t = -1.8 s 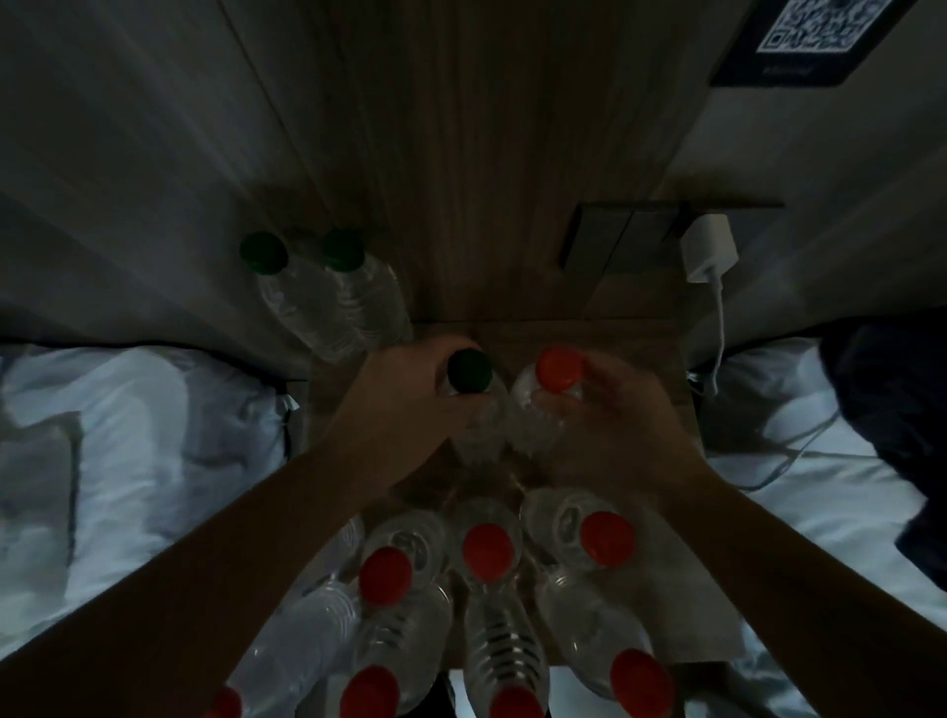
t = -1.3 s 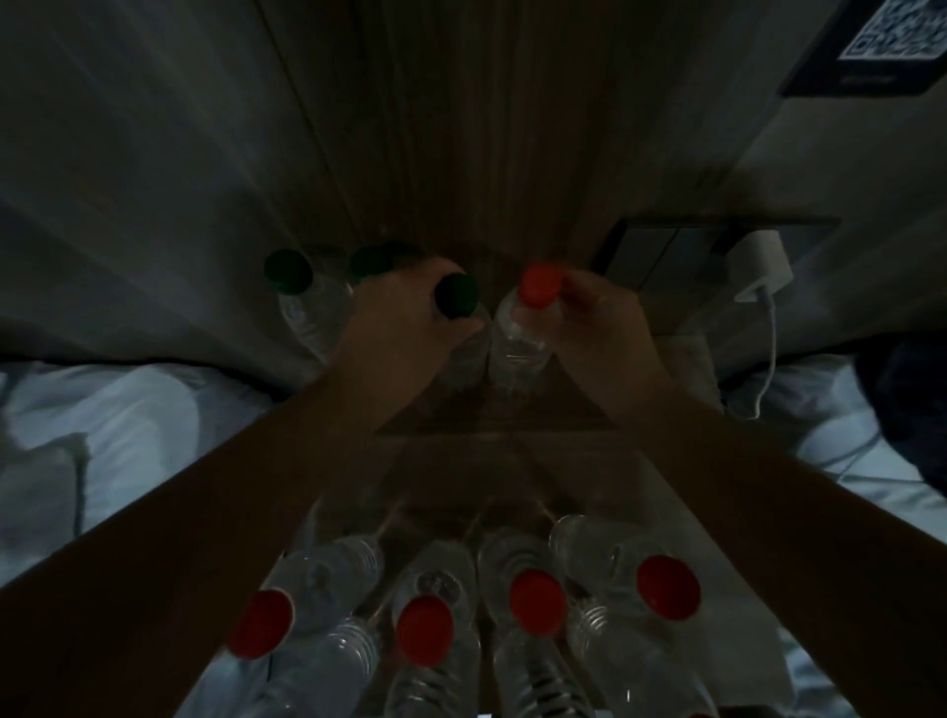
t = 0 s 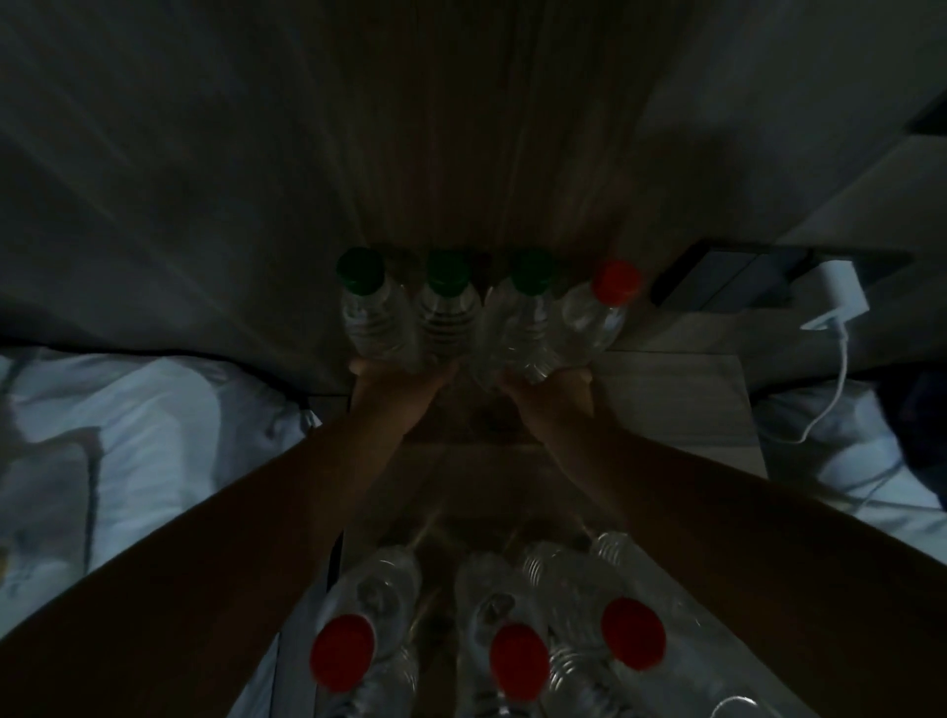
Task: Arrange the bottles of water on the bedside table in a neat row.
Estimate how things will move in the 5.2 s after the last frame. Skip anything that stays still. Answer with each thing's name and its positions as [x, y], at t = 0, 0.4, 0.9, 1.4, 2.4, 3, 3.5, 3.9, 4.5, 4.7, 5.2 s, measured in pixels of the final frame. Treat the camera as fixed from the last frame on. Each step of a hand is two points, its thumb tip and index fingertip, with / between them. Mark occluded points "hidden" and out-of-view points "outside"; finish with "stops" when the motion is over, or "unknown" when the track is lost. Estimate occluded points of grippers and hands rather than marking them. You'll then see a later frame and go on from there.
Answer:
red-capped water bottle: [370, 607] [370, 607] [370, 607] [370, 607] [367, 615] [360, 495] [350, 382] [354, 390] [370, 384] [369, 384] [373, 396]
red-capped water bottle: [500, 611] [500, 611] [500, 611] [500, 611] [485, 612] [450, 498] [421, 390] [426, 392] [461, 374] [459, 375] [454, 399]
red-capped water bottle: [644, 577] [644, 577] [644, 577] [644, 577] [644, 577] [644, 577] [644, 577] [644, 577] [644, 577] [644, 577] [663, 582]
left hand: [467, 351]/[385, 354] [452, 358]/[367, 357] [456, 361]/[369, 354] [380, 516]/[402, 481] [391, 685]/[375, 626] [385, 508]/[369, 448] [369, 362]/[353, 338] [382, 369]/[364, 340] [394, 417]/[375, 400] [399, 422]/[366, 399] [488, 595]/[471, 517]
right hand: [502, 371]/[567, 371] [497, 367]/[565, 368] [494, 370]/[575, 370] [494, 489]/[526, 341] [468, 661]/[470, 573] [433, 495]/[445, 445] [411, 366]/[418, 353] [417, 361]/[430, 332] [421, 423]/[447, 406] [418, 426]/[453, 402] [594, 496]/[579, 439]

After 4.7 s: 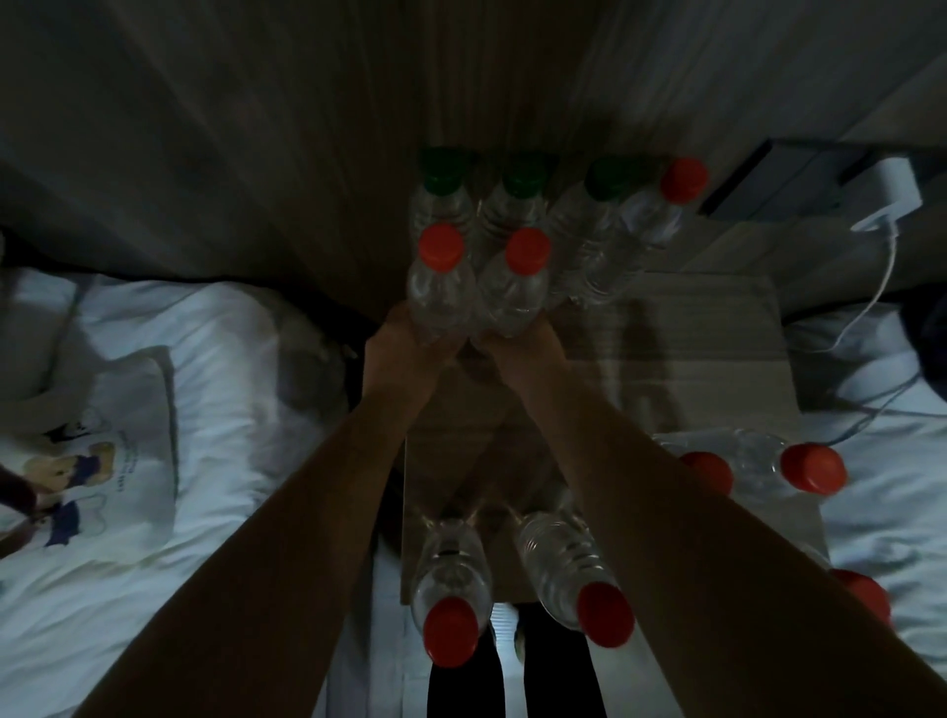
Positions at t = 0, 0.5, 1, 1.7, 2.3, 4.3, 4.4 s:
red-capped water bottle: [512, 289] [531, 291] [531, 291] [531, 291] [531, 291] hidden [509, 294]
red-capped water bottle: [681, 465] [681, 465] [702, 474] [672, 463] [612, 328] [562, 294] [564, 295]
red-capped water bottle: [758, 462] [757, 464] [757, 467] [749, 457] [670, 324] [625, 299] [629, 298]
left hand: [464, 327]/[427, 310] [588, 437]/[560, 385] [784, 511]/[719, 390] [705, 476]/[682, 435] [631, 306]/[610, 303] unknown
right hand: [477, 334]/[506, 316] [685, 350]/[665, 308] [772, 469]/[768, 436] [743, 456]/[793, 451] [674, 304]/[677, 289] [535, 368]/[597, 342] [529, 353]/[585, 337]

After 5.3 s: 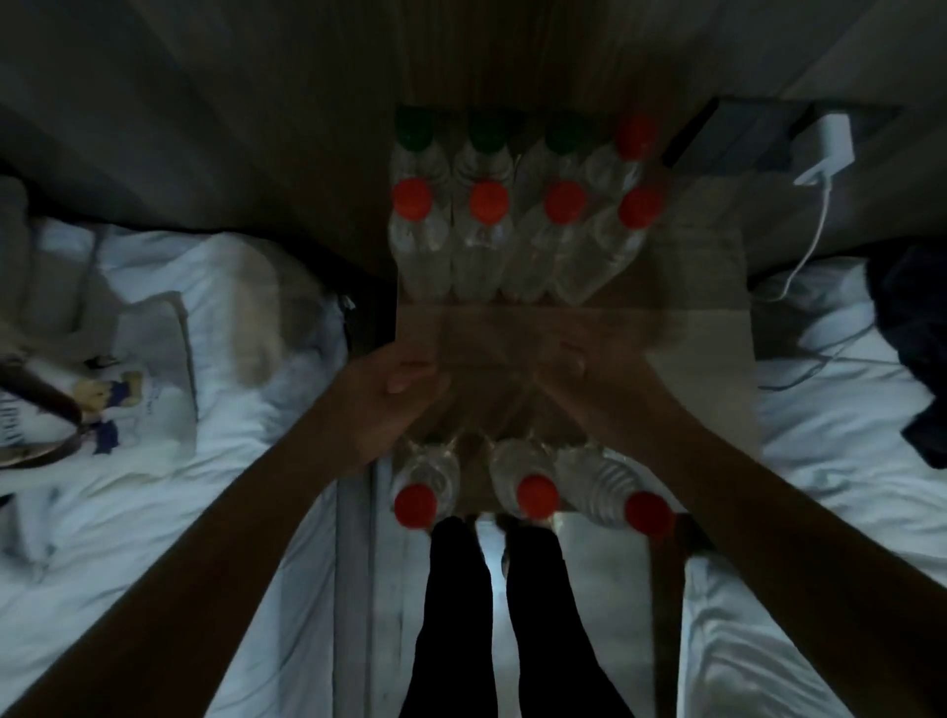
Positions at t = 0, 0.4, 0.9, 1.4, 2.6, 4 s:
red-capped water bottle: [425, 486] [428, 487] [425, 479] [412, 374] [419, 381] [408, 302]
red-capped water bottle: [524, 478] [522, 483] [516, 471] [491, 372] [498, 374] [473, 300]
left hand: [444, 378]/[450, 358] [466, 528]/[449, 450] [445, 510]/[432, 445] [432, 389]/[422, 339] [440, 407]/[423, 393] [441, 383]/[410, 364]
right hand: [534, 359]/[541, 323] [514, 540]/[509, 477] [513, 503]/[515, 459] [478, 382]/[490, 346] [472, 398]/[490, 378] [477, 374]/[482, 348]

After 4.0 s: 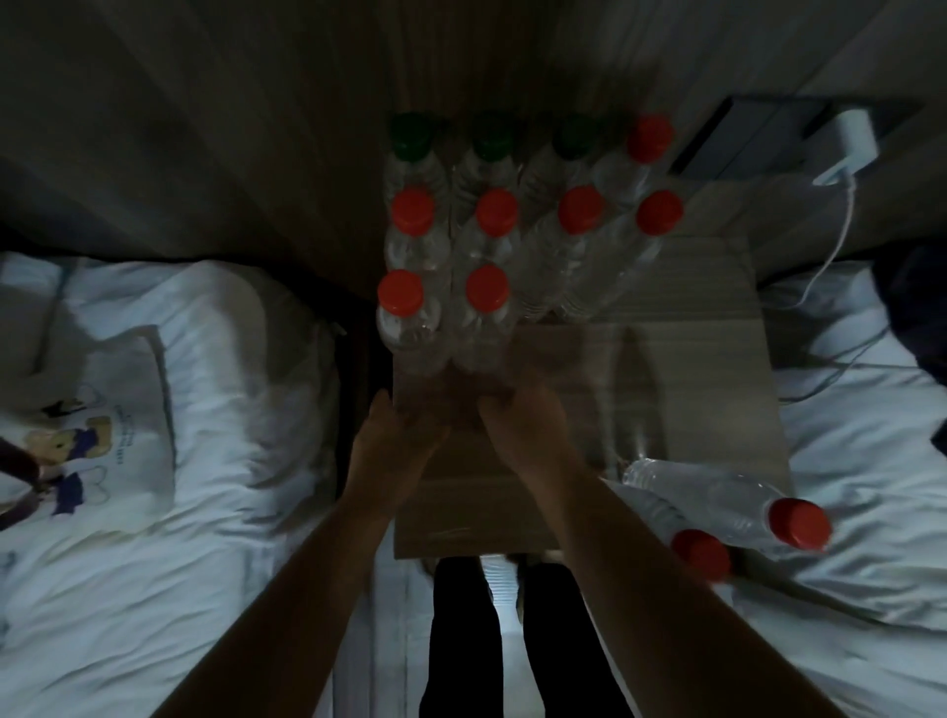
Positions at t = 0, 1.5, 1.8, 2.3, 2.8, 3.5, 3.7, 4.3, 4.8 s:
red-capped water bottle: [663, 526] [666, 538] [616, 467] [586, 439] [545, 426] [519, 340] [520, 321] [536, 313] [549, 318]
red-capped water bottle: [728, 505] [772, 525] [739, 466] [689, 432] [635, 413] [596, 346] [594, 333] [602, 315] [618, 318]
left hand: [449, 413]/[412, 392] [729, 569]/[705, 514] [670, 476]/[635, 446] [637, 441]/[592, 406] [587, 461]/[537, 423] [548, 381]/[513, 375] [555, 366]/[524, 370] [545, 380]/[513, 379] [511, 345]/[433, 330]
right hand: [487, 400]/[490, 372] [749, 541]/[774, 513] [714, 469]/[754, 463] [668, 434]/[674, 408] [616, 448]/[626, 407] [574, 380]/[584, 373] [564, 372]/[577, 358] [556, 369]/[594, 334] [519, 358]/[607, 324]

